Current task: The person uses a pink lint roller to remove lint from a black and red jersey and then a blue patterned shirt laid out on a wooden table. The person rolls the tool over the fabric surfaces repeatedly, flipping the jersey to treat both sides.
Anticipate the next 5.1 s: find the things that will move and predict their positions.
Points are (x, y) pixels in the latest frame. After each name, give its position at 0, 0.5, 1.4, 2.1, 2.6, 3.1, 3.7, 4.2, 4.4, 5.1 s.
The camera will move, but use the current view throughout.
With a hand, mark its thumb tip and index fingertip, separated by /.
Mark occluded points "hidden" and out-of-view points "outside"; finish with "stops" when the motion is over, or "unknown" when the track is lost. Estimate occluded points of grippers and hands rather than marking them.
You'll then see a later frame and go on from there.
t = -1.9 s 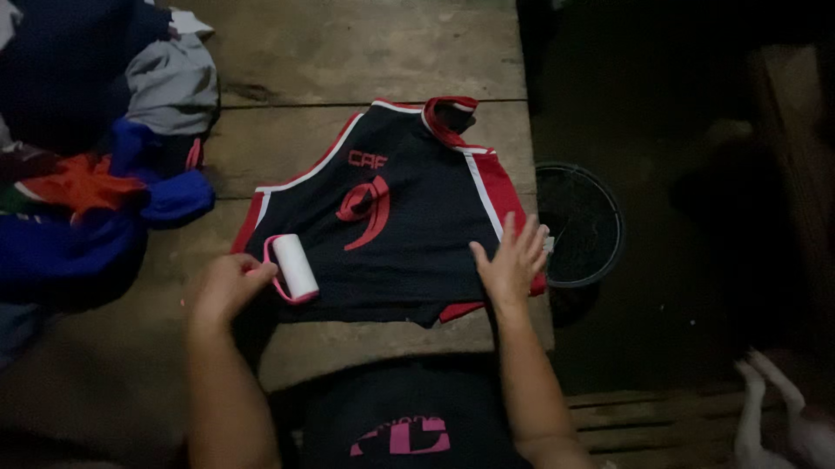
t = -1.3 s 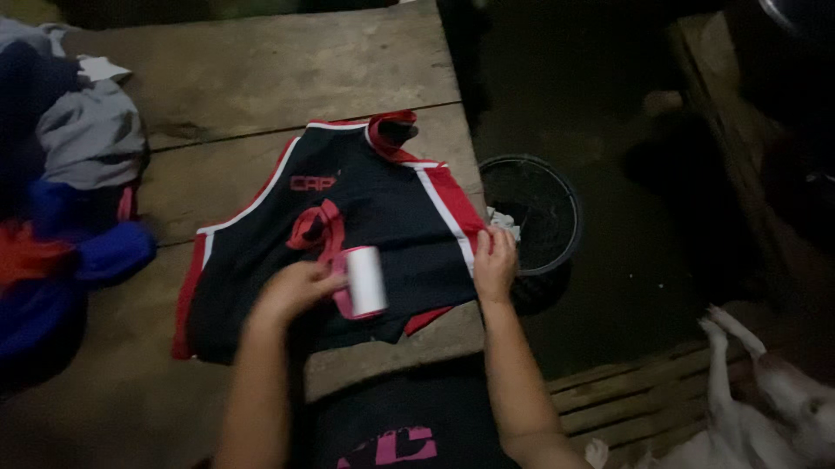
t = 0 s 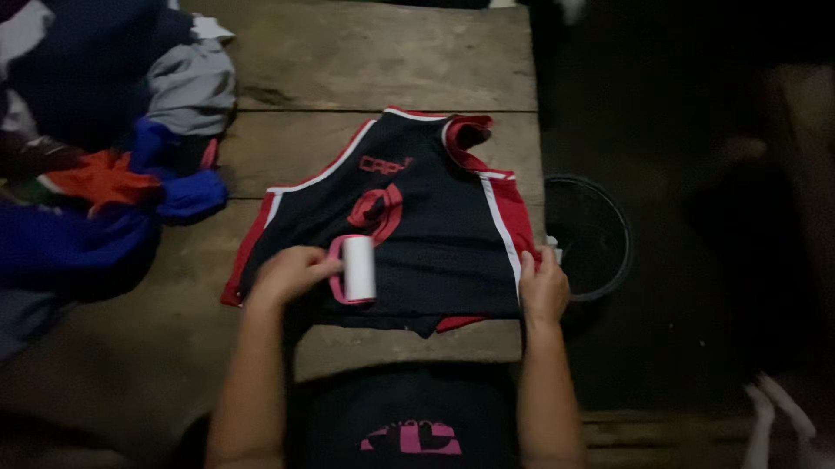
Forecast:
pink lint roller: (354, 268) (285, 262) (253, 185) (252, 302) (357, 276) (373, 299) (361, 266) (279, 238) (293, 206) (252, 179)
black and red jersey: (394, 232) (398, 239) (398, 243) (389, 249) (389, 249) (389, 249) (389, 249) (389, 249) (384, 241) (392, 245)
left hand: (339, 268)/(327, 274) (278, 295)/(272, 278) (262, 210)/(243, 207) (229, 304)/(230, 313) (342, 260)/(330, 265) (355, 275)/(340, 280) (345, 248)/(336, 250) (259, 233)/(258, 248) (300, 229)/(284, 213) (262, 212)/(259, 192)
right hand: (525, 252)/(536, 249) (506, 284)/(507, 255) (520, 201)/(537, 190) (403, 252)/(421, 216) (408, 249)/(425, 214) (419, 243)/(432, 212) (424, 240)/(441, 210) (462, 219)/(474, 201) (486, 197)/(502, 176) (519, 185)/(528, 190)

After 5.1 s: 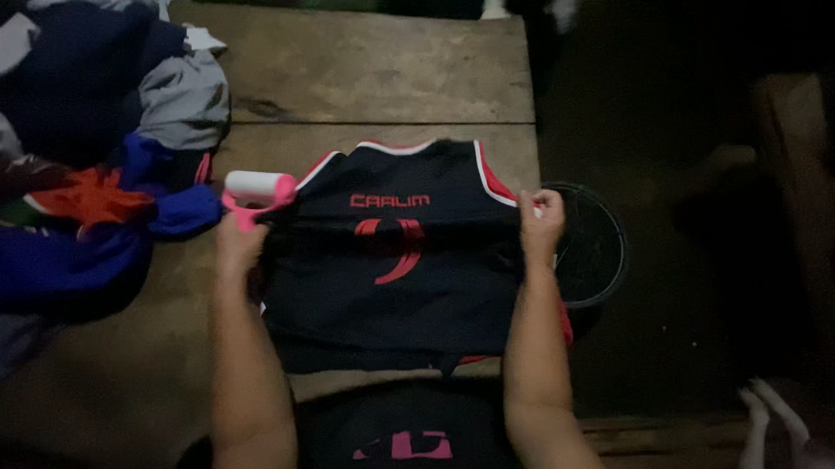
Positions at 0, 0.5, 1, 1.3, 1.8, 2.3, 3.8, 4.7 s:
pink lint roller: (257, 190) (299, 246) (366, 269) (364, 268) (367, 270) (447, 225) (400, 274) (329, 269)
black and red jersey: (398, 254) (397, 278) stops
left hand: (268, 223)/(264, 204) (302, 274)/(288, 265) (352, 269)/(337, 279) (347, 268)/(334, 275) (353, 269)/(339, 277) (439, 222)/(425, 223) (387, 273)/(374, 280) (323, 264)/(308, 271)
right hand: (523, 193)/(532, 197) (516, 256)/(533, 235) (473, 234)/(496, 218) (476, 231)/(491, 221) (477, 231)/(488, 225) (483, 230)/(491, 226) (485, 227)/(493, 223) (476, 228)/(489, 211)

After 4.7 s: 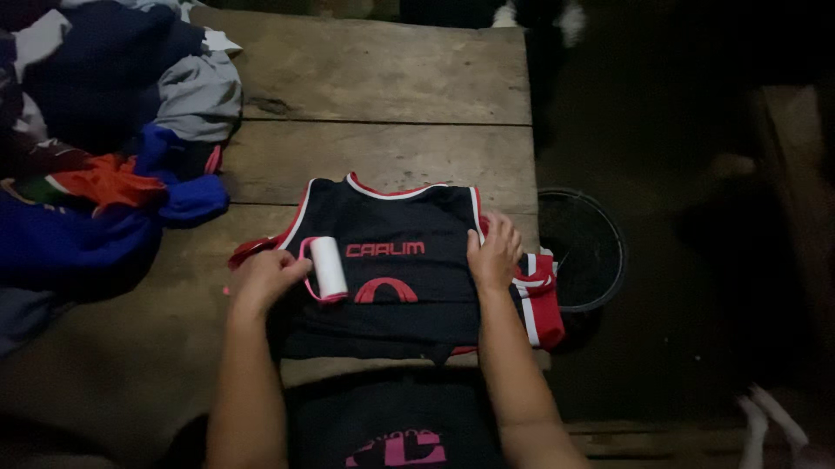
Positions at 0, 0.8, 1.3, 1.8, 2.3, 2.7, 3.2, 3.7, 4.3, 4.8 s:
pink lint roller: (322, 268) (306, 231) (351, 261) (404, 244) (296, 189) (329, 173) (304, 247) (310, 253) (321, 131) (310, 229)
black and red jersey: (391, 271) (391, 271) (391, 271) (391, 271) (391, 271) (388, 284) (391, 300) (393, 305) (382, 230) (395, 215)
left hand: (316, 264)/(301, 270) (281, 215)/(272, 230) (337, 256)/(327, 260) (392, 237)/(383, 237) (309, 220)/(290, 203) (330, 201)/(320, 193) (304, 285)/(288, 248) (312, 296)/(292, 261) (332, 166)/(315, 150) (305, 265)/(304, 250)
right hand: (469, 232)/(483, 215) (446, 240)/(457, 211) (450, 237)/(457, 211) (449, 238)/(460, 211) (454, 226)/(489, 209) (461, 217)/(477, 207) (462, 310)/(481, 240) (463, 312)/(467, 258) (466, 170)/(463, 138) (489, 255)/(483, 246)

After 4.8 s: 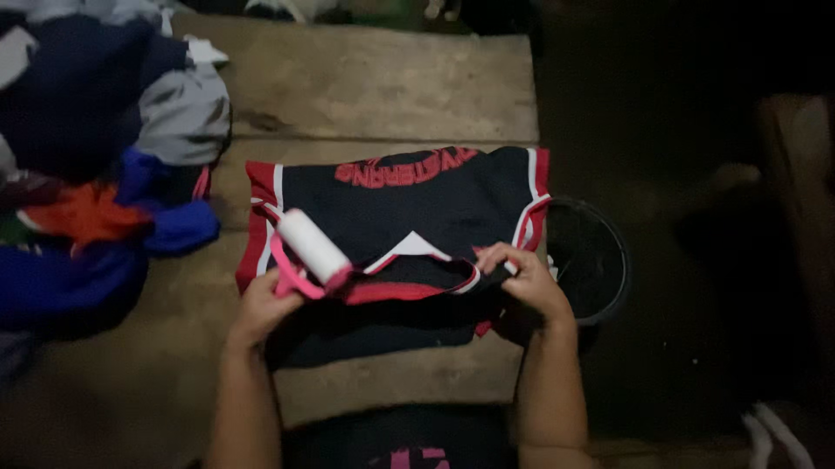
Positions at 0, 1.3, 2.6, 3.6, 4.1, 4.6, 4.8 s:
pink lint roller: (308, 253) (363, 283) (470, 309) (298, 270) (378, 266) (280, 220) (253, 201)
black and red jersey: (398, 250) (390, 275) (390, 275) (390, 275) (390, 275) (390, 275) (401, 281)
left hand: (303, 292)/(303, 275) (346, 293)/(338, 296) (455, 324)/(436, 328) (285, 269)/(274, 275) (361, 262)/(349, 266) (299, 258)/(272, 250) (270, 226)/(245, 223)
right hand: (496, 283)/(489, 274) (427, 298)/(439, 262) (524, 229)/(497, 216) (433, 266)/(443, 235) (437, 257)/(448, 228) (498, 223)/(506, 210) (524, 217)/(545, 198)

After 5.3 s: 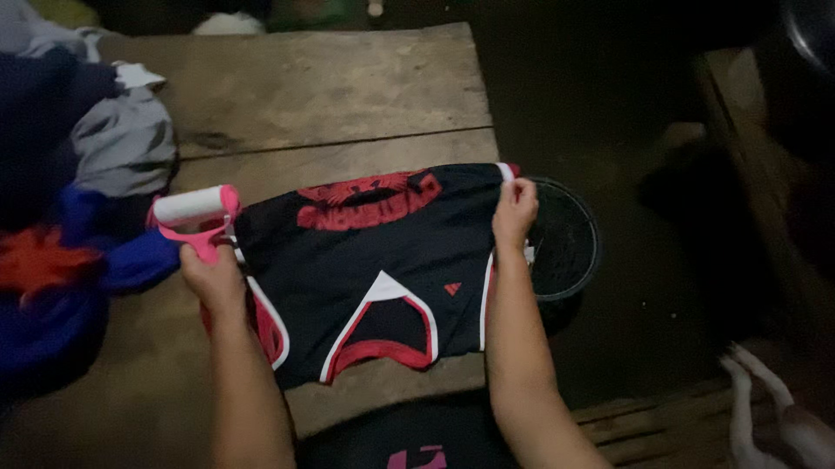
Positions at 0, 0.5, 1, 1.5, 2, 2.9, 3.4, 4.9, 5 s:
pink lint roller: (194, 214) (225, 269) (404, 262) (382, 270) (363, 272) (241, 292) (300, 282) (200, 228) (213, 226)
black and red jersey: (368, 263) (368, 271) (359, 274) (359, 274) (359, 274) (359, 274) (359, 274) (369, 278) (370, 280)
left hand: (221, 237)/(208, 234) (227, 306)/(201, 291) (389, 270)/(382, 269) (364, 272)/(348, 277) (350, 268)/(337, 278) (216, 285)/(213, 294) (284, 273)/(277, 279) (225, 253)/(194, 249) (240, 251)/(211, 247)
right hand: (505, 179)/(512, 179) (498, 246)/(510, 222) (436, 249)/(451, 216) (486, 225)/(505, 213) (482, 228)/(494, 221) (365, 274)/(368, 263) (366, 271)/(370, 265) (477, 209)/(515, 195) (473, 213)/(500, 204)

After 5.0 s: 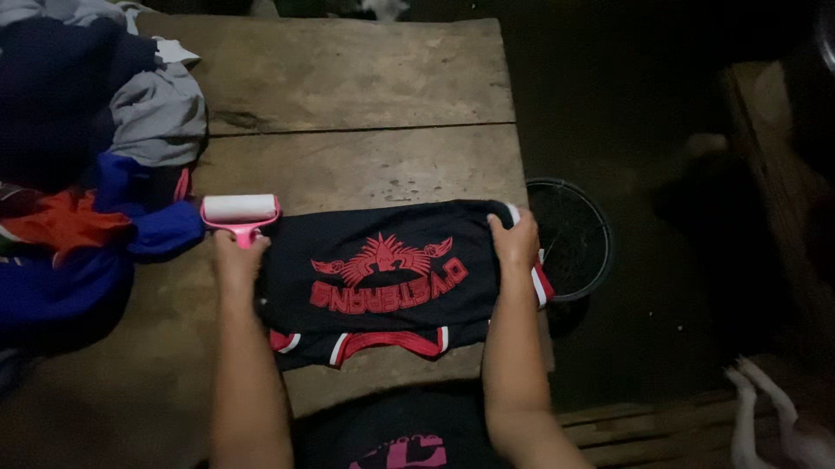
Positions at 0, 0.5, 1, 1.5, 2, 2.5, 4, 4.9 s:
pink lint roller: (240, 214) (205, 164) (244, 268) (396, 267) (263, 287) (290, 298) (320, 289) (437, 276)
black and red jersey: (389, 276) (395, 187) (391, 249) (392, 255) (392, 255) (392, 255) (392, 255) (377, 254)
left hand: (265, 240)/(237, 233) (246, 194)/(232, 180) (258, 304)/(251, 293) (372, 278)/(369, 280) (247, 286)/(237, 294) (275, 286)/(274, 295) (313, 272)/(299, 287) (431, 263)/(410, 272)
right hand: (494, 217)/(521, 210) (529, 190)/(530, 177) (517, 248)/(533, 245) (430, 251)/(434, 227) (406, 259)/(428, 220) (376, 270)/(388, 233) (456, 222)/(485, 193) (518, 233)/(525, 234)

